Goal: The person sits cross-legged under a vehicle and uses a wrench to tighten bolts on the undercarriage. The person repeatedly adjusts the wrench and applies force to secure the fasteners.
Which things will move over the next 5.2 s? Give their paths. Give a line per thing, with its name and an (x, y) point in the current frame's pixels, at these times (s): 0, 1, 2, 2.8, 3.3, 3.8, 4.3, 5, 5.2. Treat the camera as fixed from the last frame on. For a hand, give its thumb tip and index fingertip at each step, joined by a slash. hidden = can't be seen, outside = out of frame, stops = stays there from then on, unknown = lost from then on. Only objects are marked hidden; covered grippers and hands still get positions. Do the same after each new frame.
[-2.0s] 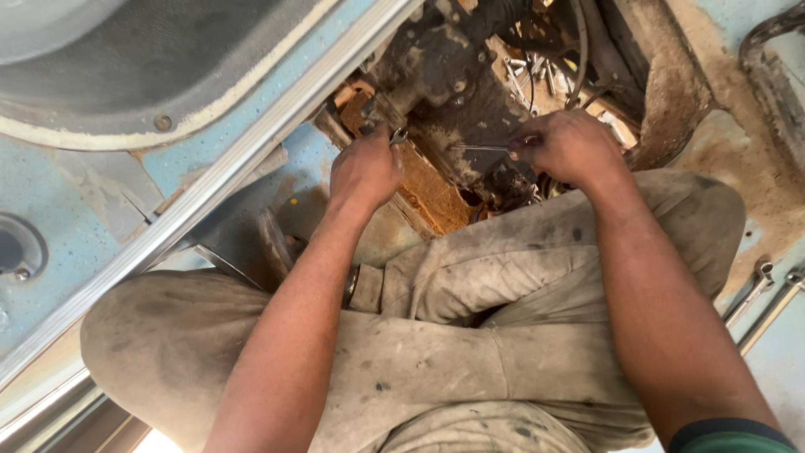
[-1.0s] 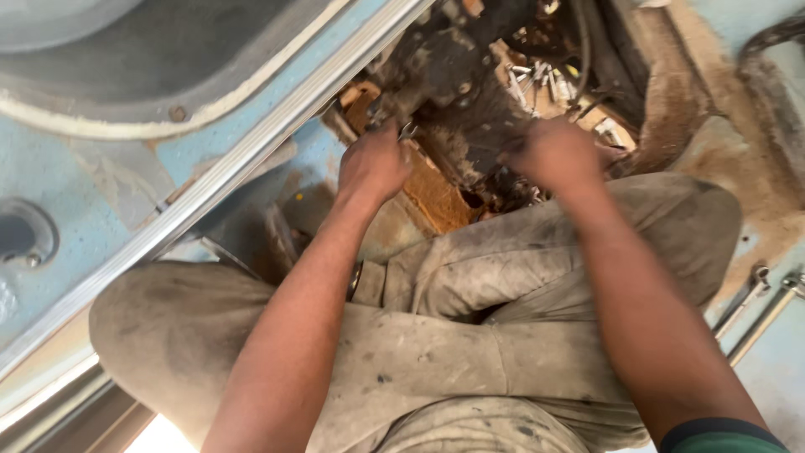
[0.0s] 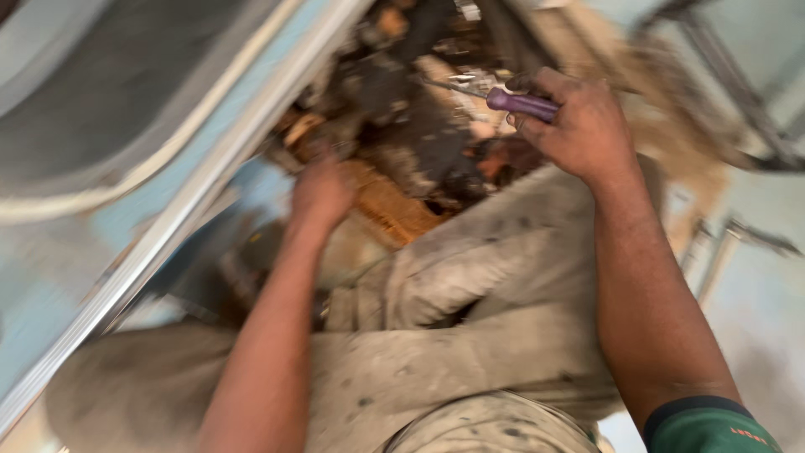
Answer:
purple-handled screwdriver: (493, 98) (704, 269) stops
small silver wrench: (380, 163) (372, 183) (368, 156) hidden hidden hidden hidden hidden hidden
left hand: (350, 172)/(326, 137) (365, 155)/(372, 149) (362, 142)/(351, 125) (362, 167)/(358, 157) (363, 161)/(356, 157) (366, 162)/(358, 158) (365, 160)/(358, 156) (370, 170)/(361, 167) (364, 166)/(364, 154)
right hand: (525, 123)/(528, 84) (718, 276)/(731, 275) (417, 153)/(425, 150) (386, 140)/(396, 153) (403, 150)/(414, 152) (390, 157)/(403, 161) (386, 155)/(395, 156) (397, 147)/(413, 148) (399, 143)/(412, 149)

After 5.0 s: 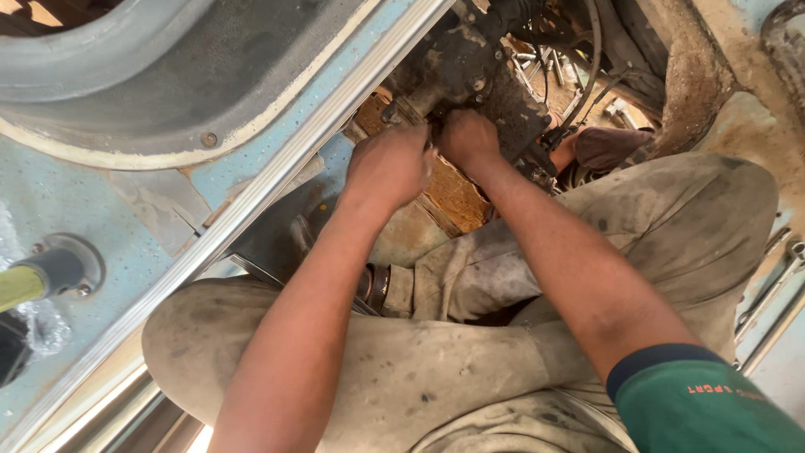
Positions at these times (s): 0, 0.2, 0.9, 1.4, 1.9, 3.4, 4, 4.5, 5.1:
left hand: (428, 153)/(417, 150) (418, 149)/(417, 136) (397, 161)/(413, 144) (397, 159)/(409, 144) (398, 154)/(414, 137) (403, 150)/(415, 137) (400, 149)/(413, 133) (404, 148)/(415, 137) (406, 148)/(416, 139)

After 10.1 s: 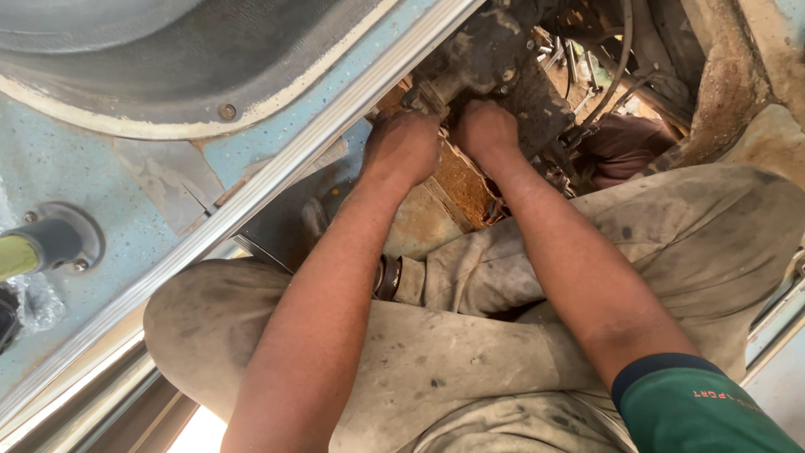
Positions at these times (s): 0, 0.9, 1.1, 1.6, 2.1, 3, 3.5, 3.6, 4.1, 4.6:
right hand: (456, 125)/(469, 124) (460, 125)/(473, 123) (458, 120)/(469, 134) (476, 112)/(482, 114) (458, 115)/(481, 123) (454, 116)/(476, 117) (458, 111)/(478, 121) (459, 115)/(476, 123) (456, 118)/(479, 116) (453, 118)/(471, 117)

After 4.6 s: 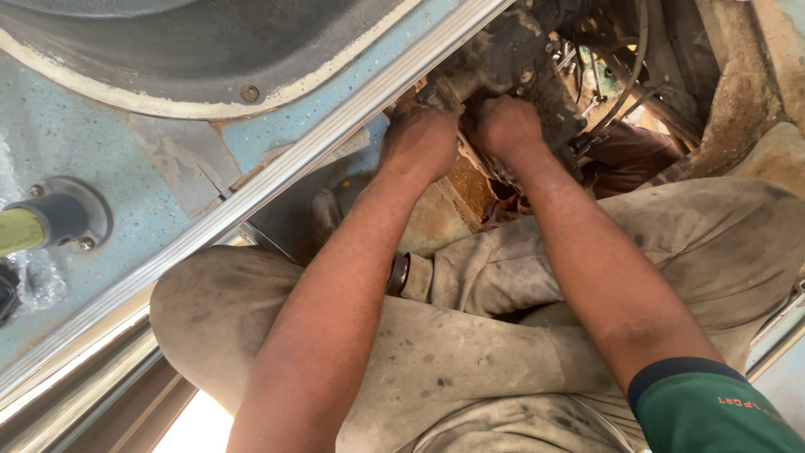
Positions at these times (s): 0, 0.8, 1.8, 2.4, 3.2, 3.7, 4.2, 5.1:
black smartphone: (8, 292) (8, 292) (8, 292) (8, 292) (8, 292) outside outside outside
left hand: (435, 140)/(446, 136) (444, 125)/(452, 122) (439, 119)/(447, 118) (446, 99)/(451, 114) outside (12, 243)/outside (4, 263)/outside outside
right hand: (466, 119)/(483, 119) (471, 110)/(489, 112) (478, 91)/(497, 87) (474, 87)/(490, 94) (463, 106)/(486, 110) (462, 114)/(485, 131) (459, 107)/(481, 119) (450, 107)/(475, 116)

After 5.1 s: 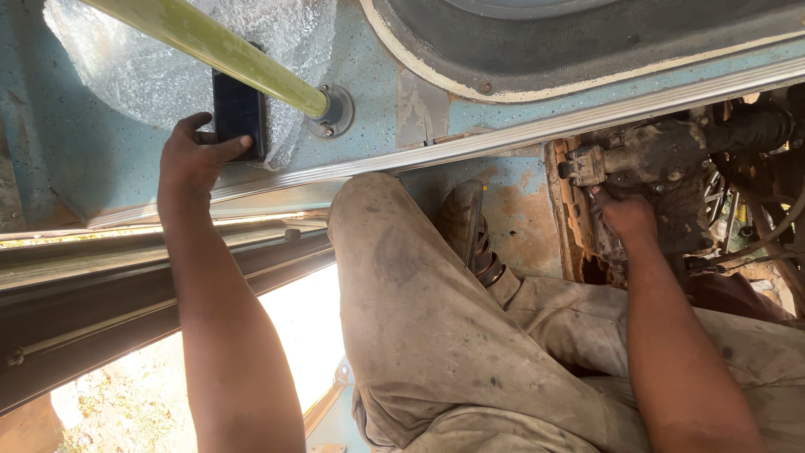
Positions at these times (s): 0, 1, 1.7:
small silver wrench: (599, 195) (596, 200) (599, 213)
black smartphone: (239, 106) (256, 99) (278, 87)
left hand: (245, 142)/(206, 119) (209, 71)/(238, 101) (240, 84)/(257, 85)

